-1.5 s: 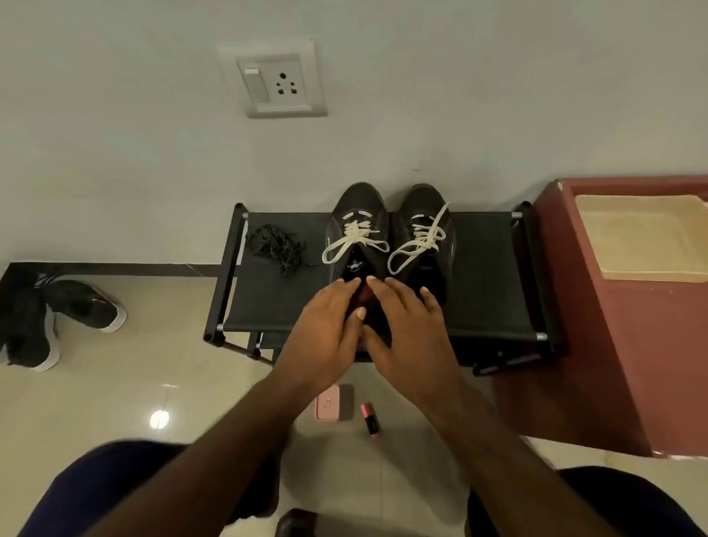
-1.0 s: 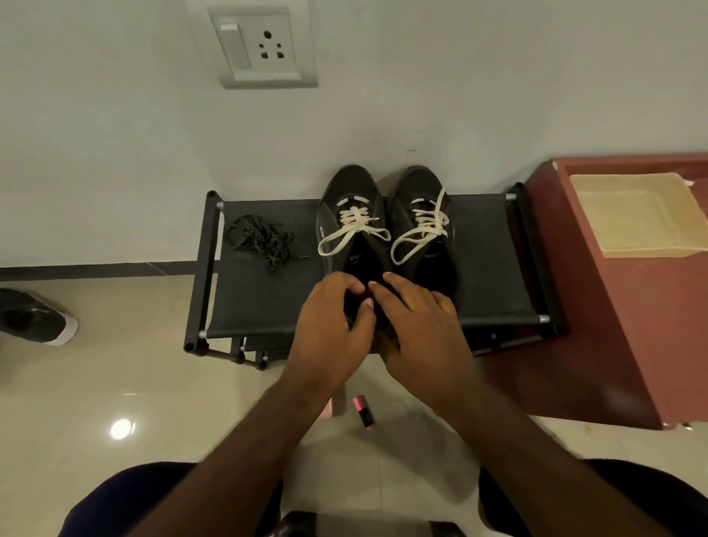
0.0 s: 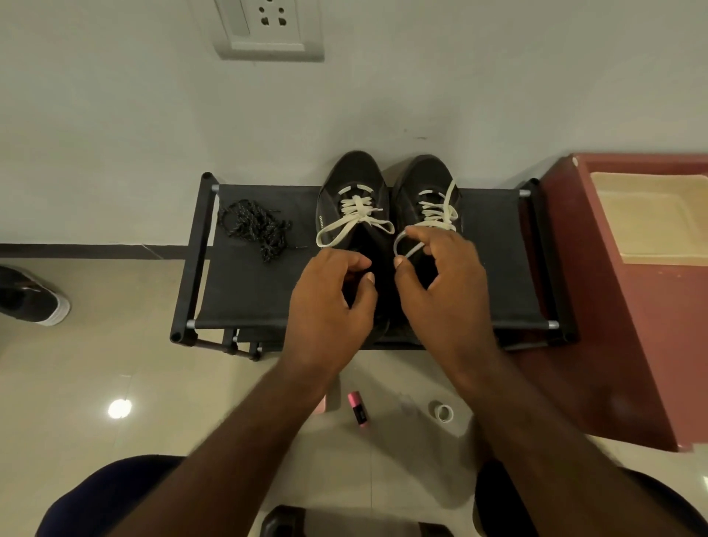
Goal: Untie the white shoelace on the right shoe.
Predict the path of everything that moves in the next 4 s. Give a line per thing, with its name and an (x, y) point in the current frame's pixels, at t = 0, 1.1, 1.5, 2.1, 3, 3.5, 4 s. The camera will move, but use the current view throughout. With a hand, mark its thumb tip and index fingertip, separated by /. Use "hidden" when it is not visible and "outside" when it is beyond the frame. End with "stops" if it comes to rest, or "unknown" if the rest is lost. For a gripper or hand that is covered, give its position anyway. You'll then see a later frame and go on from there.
black sneaker: (428, 217) (430, 300) (434, 296) (435, 299) (435, 302) (435, 301) (431, 328)
white shoelace: (437, 214) (437, 214) (431, 246) (440, 237) (433, 254) (454, 255) (411, 247)
left hand: (371, 273)/(370, 262) (424, 294)/(422, 263) (436, 281)/(435, 253) (423, 290)/(426, 255) (429, 275)/(426, 262) (427, 272)/(429, 265) (317, 206)/(301, 170)
right hand: (399, 257)/(407, 227) (436, 310)/(444, 299) (437, 256)/(430, 253) (472, 239)/(459, 235) (460, 256)/(460, 269) (522, 229)/(515, 239) (442, 264)/(446, 248)

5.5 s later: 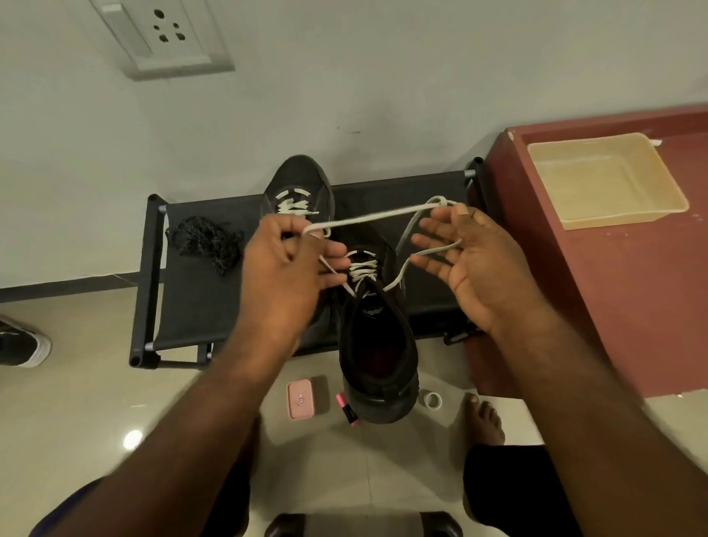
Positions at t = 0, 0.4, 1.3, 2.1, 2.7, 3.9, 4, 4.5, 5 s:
black sneaker: (374, 318) (374, 318) (377, 319) (399, 322) (388, 321) stops
white shoelace: (371, 249) (362, 277) (368, 274) (380, 271) (376, 273) (375, 270) (363, 275) (374, 273) (372, 273)
left hand: (312, 226)/(314, 224) (232, 235)/(187, 191) (346, 297)/(346, 317) (401, 307)/(387, 272) (371, 278)/(373, 273) (369, 265)/(376, 264) (339, 252)/(344, 244) (377, 275)/(379, 272) (379, 293)/(380, 281)
right hand: (453, 208)/(431, 217) (470, 211)/(449, 210) (397, 288)/(408, 303) (410, 302)/(401, 303) (404, 285)/(404, 289) (390, 295)/(399, 293) stops

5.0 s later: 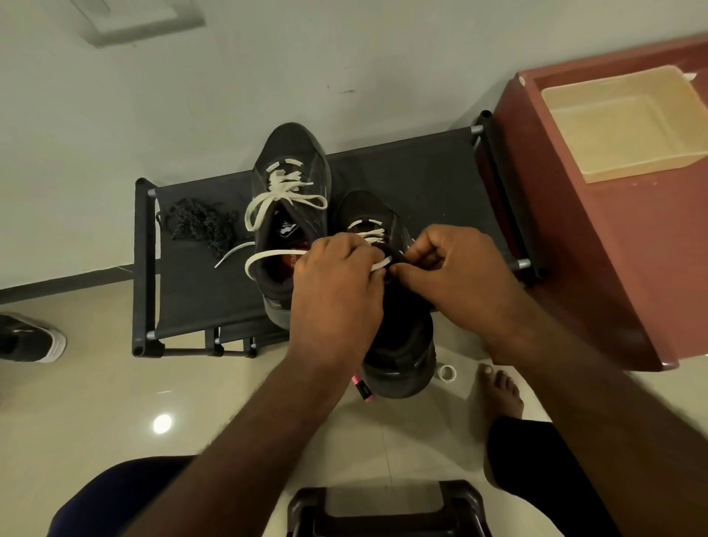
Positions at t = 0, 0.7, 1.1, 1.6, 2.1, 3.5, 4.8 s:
white shoelace: (373, 244) (363, 251) (358, 254) (434, 230) (371, 247) (362, 246) (370, 245)
left hand: (381, 264)/(381, 252) (332, 214)/(346, 224) (370, 291)/(346, 298) (410, 204)/(442, 183) (365, 278)/(360, 289) (358, 276)/(359, 265) (358, 273)/(356, 261)
right hand: (387, 267)/(402, 264) (390, 264)/(402, 245) (388, 264)/(400, 245) (386, 266)/(399, 256) (390, 270)/(388, 252) (371, 271)/(369, 249) (396, 213)/(390, 218)

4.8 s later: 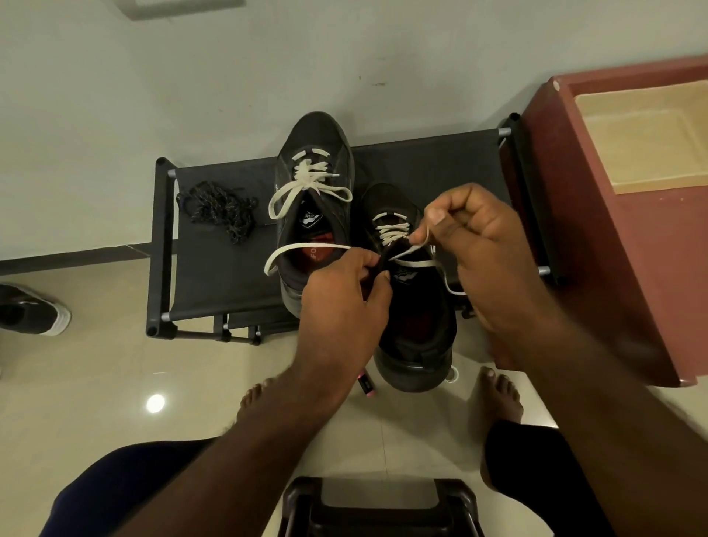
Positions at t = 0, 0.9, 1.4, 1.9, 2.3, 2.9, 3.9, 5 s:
white shoelace: (400, 241) (406, 238) (391, 235) (410, 245) (394, 235) (423, 243) (397, 251) (397, 251)
left hand: (385, 268)/(382, 256) (383, 261)/(378, 247) (384, 263)/(383, 248) (385, 262)/(380, 245) (384, 263)/(381, 248) (386, 263)/(385, 248) (396, 261)/(393, 268) (397, 281)/(385, 250)
right hand: (430, 211)/(424, 216) (483, 183)/(484, 193) (396, 261)/(395, 255) (473, 186)/(475, 190) (395, 256)/(390, 255) (481, 200)/(493, 177) (410, 315)/(413, 261) (433, 245)/(428, 253)

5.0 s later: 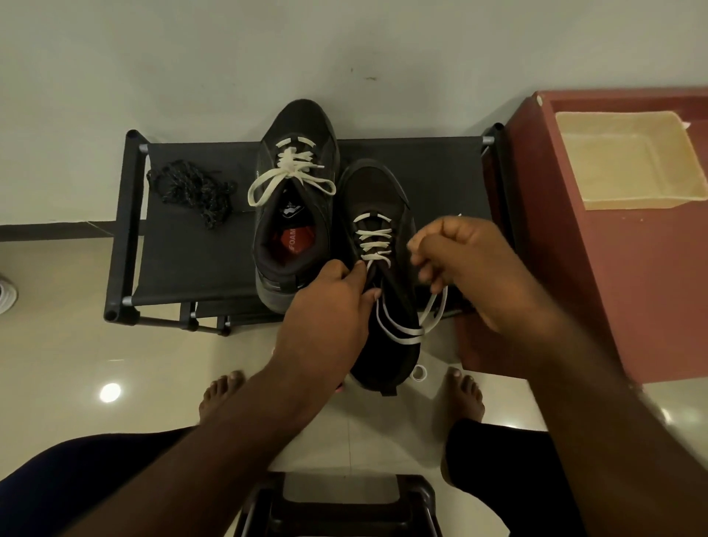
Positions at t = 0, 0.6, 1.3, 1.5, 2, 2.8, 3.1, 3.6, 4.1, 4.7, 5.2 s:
white shoelace: (378, 252) (378, 252) (380, 252) (379, 251) (386, 243) (387, 244) (394, 243) (391, 242) (393, 241) (391, 240) (387, 239)
left hand: (375, 278)/(365, 246) (377, 281)/(370, 251) (375, 287)/(370, 262) stops
right hand: (413, 244)/(408, 252) (401, 254)/(396, 256) (386, 259)/(382, 262) (411, 223)/(399, 228) (406, 227)/(400, 228) (390, 254)/(389, 262) (433, 202)/(425, 217) (410, 227)/(405, 234) (413, 227)/(413, 243) (419, 217)/(416, 237) (399, 238)/(399, 245)

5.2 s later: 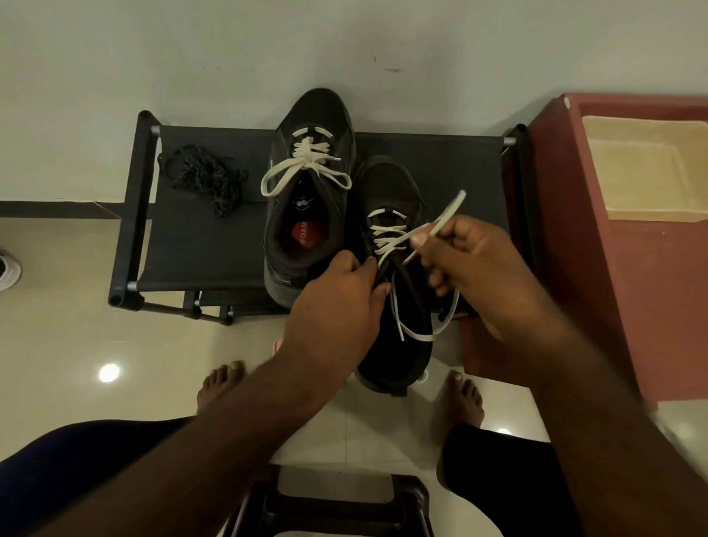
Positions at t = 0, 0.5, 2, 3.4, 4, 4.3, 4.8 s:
white shoelace: (407, 239) (405, 239) (405, 244) (399, 247) (391, 245) stops
left hand: (388, 275)/(381, 257) (388, 273)/(380, 252) (386, 277)/(388, 286) (379, 271)/(379, 278) (379, 272)/(378, 280) (369, 229)/(376, 238) (369, 241)/(379, 253)
right hand: (415, 238)/(414, 246) (405, 250)/(402, 259) (404, 304)/(409, 283) (400, 305)/(407, 282) (400, 302)/(405, 279) stops

